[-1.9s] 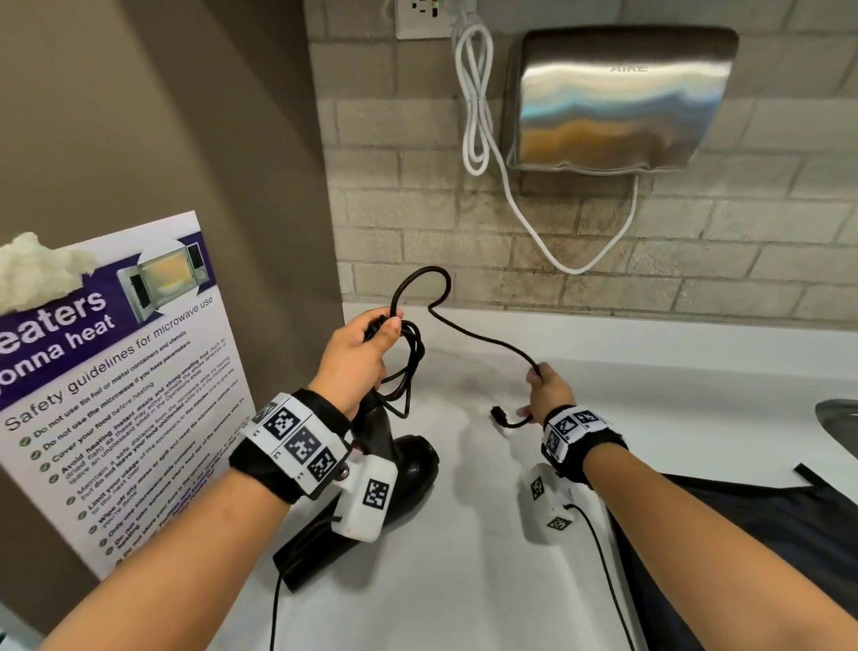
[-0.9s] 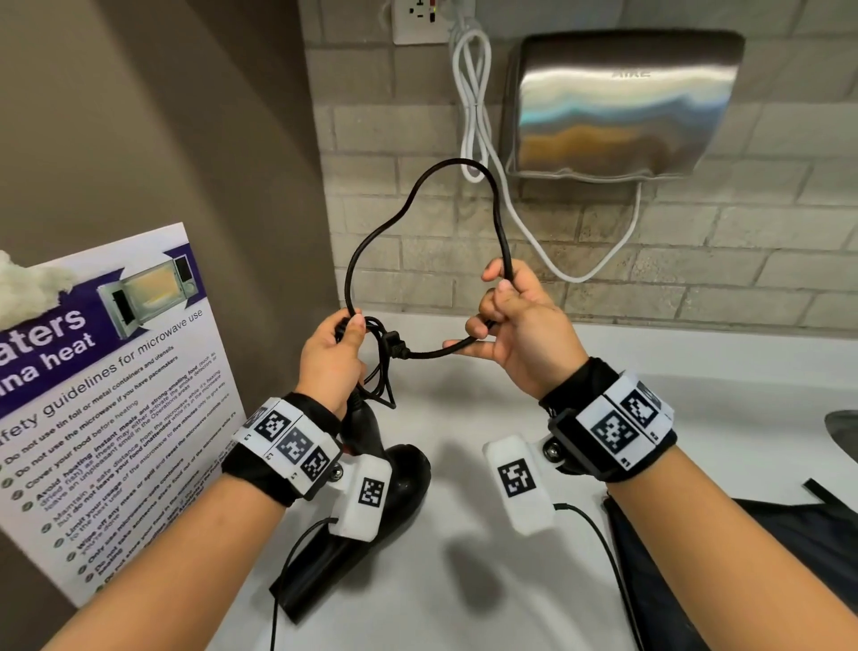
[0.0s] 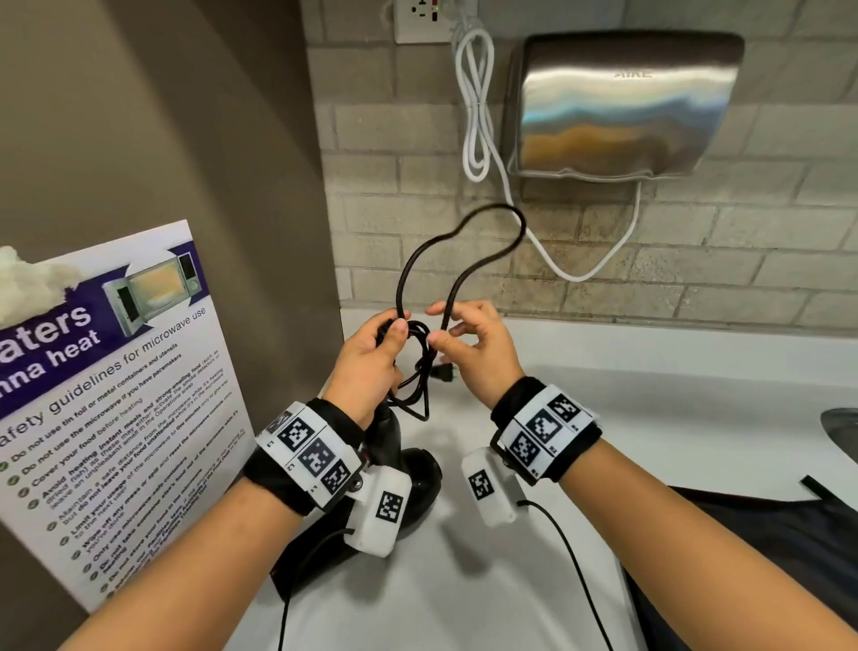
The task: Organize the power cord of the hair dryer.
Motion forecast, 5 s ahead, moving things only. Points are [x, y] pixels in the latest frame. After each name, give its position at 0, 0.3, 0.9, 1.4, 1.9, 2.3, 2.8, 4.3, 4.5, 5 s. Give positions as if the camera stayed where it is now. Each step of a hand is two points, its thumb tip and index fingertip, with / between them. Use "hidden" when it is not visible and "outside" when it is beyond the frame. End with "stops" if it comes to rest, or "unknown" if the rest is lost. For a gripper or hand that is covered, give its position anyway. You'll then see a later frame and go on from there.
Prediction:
black power cord: [420, 342] [427, 348] [418, 364] [428, 382] [428, 397] [423, 384] [423, 381] [425, 374] [427, 375] [415, 369]
left hand: [401, 316]/[411, 310] [405, 322]/[414, 307] [377, 319]/[390, 298] [407, 327]/[422, 312] [399, 323]/[421, 344] [418, 342]/[426, 333] [420, 349]/[420, 342] [415, 340]/[424, 336] [415, 339]/[423, 330] [400, 321]/[408, 315]
right hand: [426, 329]/[427, 311] [409, 354]/[406, 336] [511, 392]/[509, 404] [414, 402]/[397, 388] [515, 396]/[507, 407] [428, 398]/[406, 381] [449, 321]/[438, 321] [522, 453]/[529, 445] [523, 452]/[516, 447] [491, 359]/[489, 348]

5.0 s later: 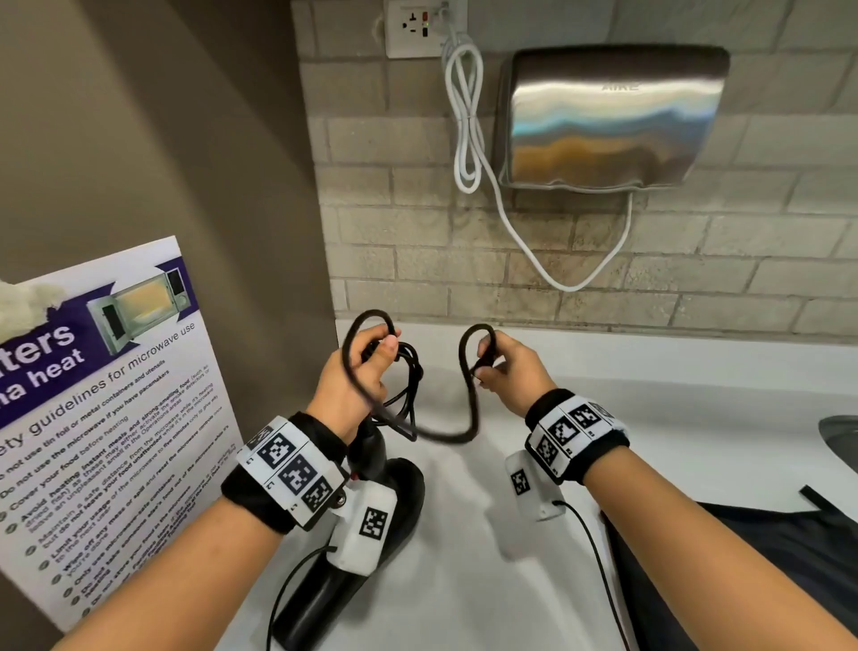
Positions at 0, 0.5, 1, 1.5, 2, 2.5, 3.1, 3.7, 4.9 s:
black power cord: [406, 383] [404, 391] [407, 407] [388, 385] [420, 391] [409, 400] [411, 390] [419, 386] [408, 387]
left hand: [390, 335]/[398, 328] [393, 328]/[406, 326] [422, 350]/[434, 336] [360, 322]/[379, 306] [408, 328]/[431, 321] [376, 334]/[402, 330] [391, 330]/[401, 336] [415, 364]/[420, 352] [393, 343]/[398, 340]
right hand: [484, 371]/[481, 360] [407, 380]/[417, 365] [416, 372]/[408, 325] [492, 402]/[496, 409] [441, 413]/[421, 383] [483, 399]/[477, 401] [456, 366]/[451, 381] [455, 269]/[447, 274] [467, 472]/[463, 443]

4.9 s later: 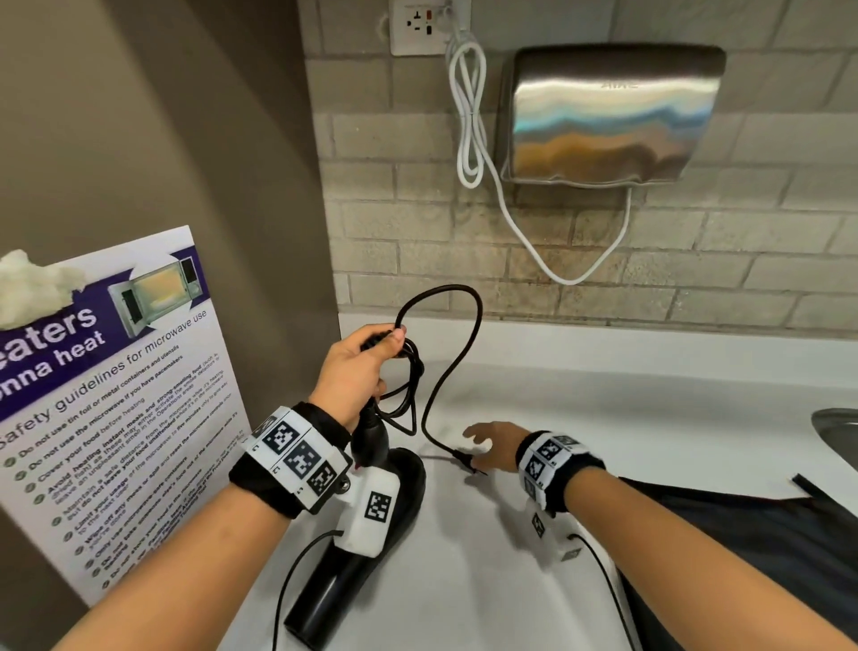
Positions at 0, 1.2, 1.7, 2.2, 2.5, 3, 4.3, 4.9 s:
black hair dryer: [369, 529] [373, 516] [375, 515] [371, 512] [371, 516] [367, 516] [382, 519] [381, 528]
black power cord: [413, 373] [407, 359] [430, 357] [418, 389] [416, 380] [419, 397] [420, 373] [393, 373]
left hand: [398, 330]/[404, 328] [401, 323]/[410, 319] [414, 327]/[421, 305] [393, 321]/[410, 307] [397, 321]/[410, 306] [398, 328]/[409, 330] [428, 351]/[420, 325] [383, 333]/[380, 320]
right hand: [469, 459]/[465, 432] [410, 370]/[427, 368] [409, 374]/[412, 359] [522, 429]/[523, 434] [428, 415]/[405, 387] [470, 388]/[455, 397] [436, 314]/[436, 313] [480, 427]/[478, 429]

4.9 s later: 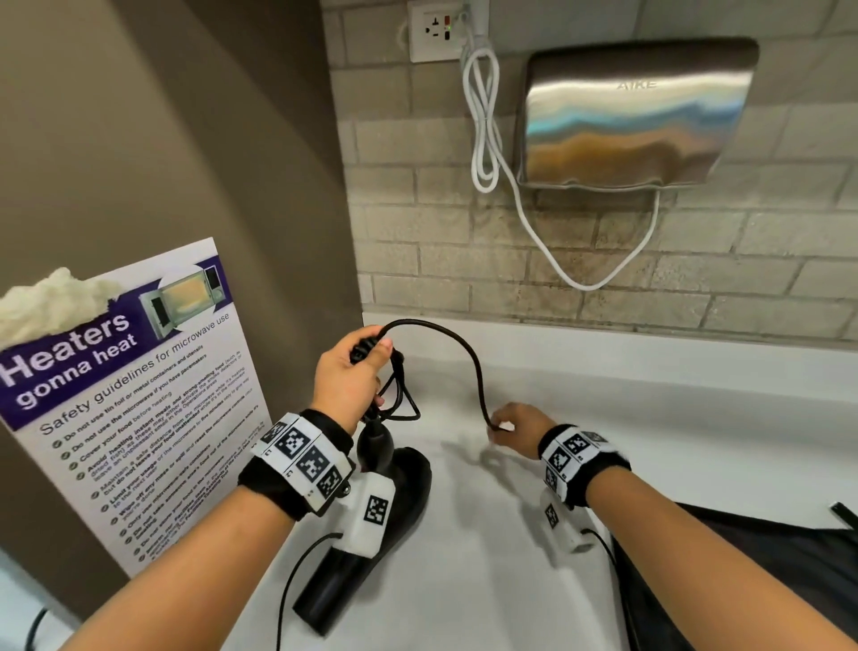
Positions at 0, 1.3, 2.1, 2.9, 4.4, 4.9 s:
black hair dryer: [375, 523] [379, 514] [391, 513] [384, 517] [380, 527] [378, 535]
black power cord: [399, 376] [399, 379] [426, 377] [426, 396] stops
left hand: [387, 339]/[384, 326] [378, 333]/[383, 328] [422, 341]/[436, 341] [396, 340]/[412, 338] [411, 345]/[420, 339] [421, 362]/[420, 350]
right hand: [487, 431]/[485, 433] [473, 363]/[466, 357] [414, 376]/[419, 334] [538, 409]/[532, 415] [434, 397]/[424, 395] [469, 322]/[460, 318]

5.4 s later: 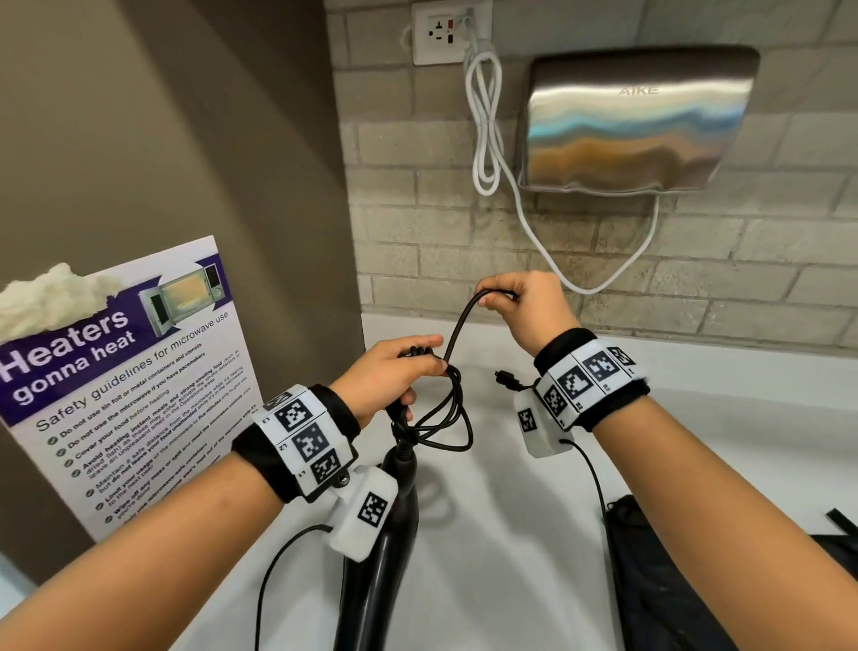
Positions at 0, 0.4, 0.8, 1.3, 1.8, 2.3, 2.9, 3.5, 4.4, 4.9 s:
black hair dryer: [383, 544] [385, 531] [414, 492] [425, 478] [428, 475] [430, 475] [426, 476] stops
black power cord: [440, 393] [440, 365] [438, 332] [444, 325] [447, 313] [463, 327] [431, 351] [439, 362] [450, 359] [445, 369]
left hand: [443, 364]/[449, 340] [436, 331]/[440, 313] [422, 286]/[427, 275] [428, 286]/[428, 275] [421, 284]/[421, 273] [444, 306]/[449, 279] [405, 299]/[418, 294] [425, 306]/[433, 309] [449, 314]/[452, 307] [461, 337]/[468, 330]
right hand: [482, 296]/[472, 291] [488, 275]/[480, 270] [529, 295]/[522, 308] [532, 360]/[520, 362] [462, 321]/[457, 320] [442, 325]/[441, 273] [518, 373]/[519, 392] [445, 390]/[425, 367] [481, 277]/[472, 277] [472, 278]/[461, 279]

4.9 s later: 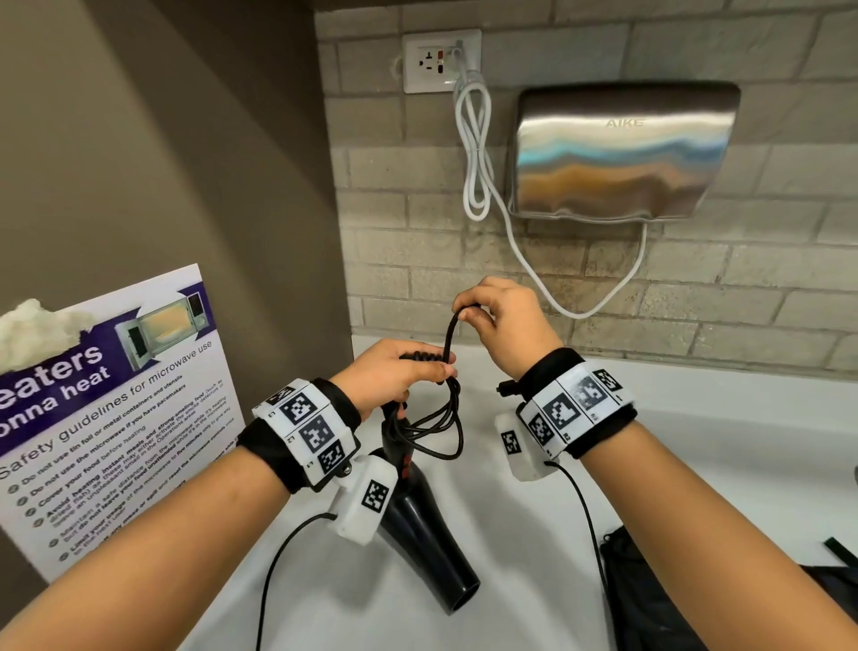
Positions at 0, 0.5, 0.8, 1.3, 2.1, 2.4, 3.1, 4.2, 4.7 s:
black power cord: [436, 400] [447, 385] [452, 381] [450, 372] [440, 382] [447, 393] [450, 399] [454, 390] [467, 382]
left hand: [452, 367]/[459, 360] [423, 340]/[432, 341] [425, 341]/[433, 338] [428, 332]/[428, 315] [423, 334]/[438, 324] [422, 338]/[435, 337] [445, 364]/[450, 349] [452, 364]/[461, 356] [455, 354]/[460, 334]
right hand: [463, 307]/[452, 307] [491, 399]/[491, 397] [505, 412]/[500, 409] [453, 375]/[461, 367] [444, 399]/[443, 401] [481, 411]/[479, 432] [452, 405]/[447, 408] [495, 329]/[494, 336] [537, 360]/[525, 360]

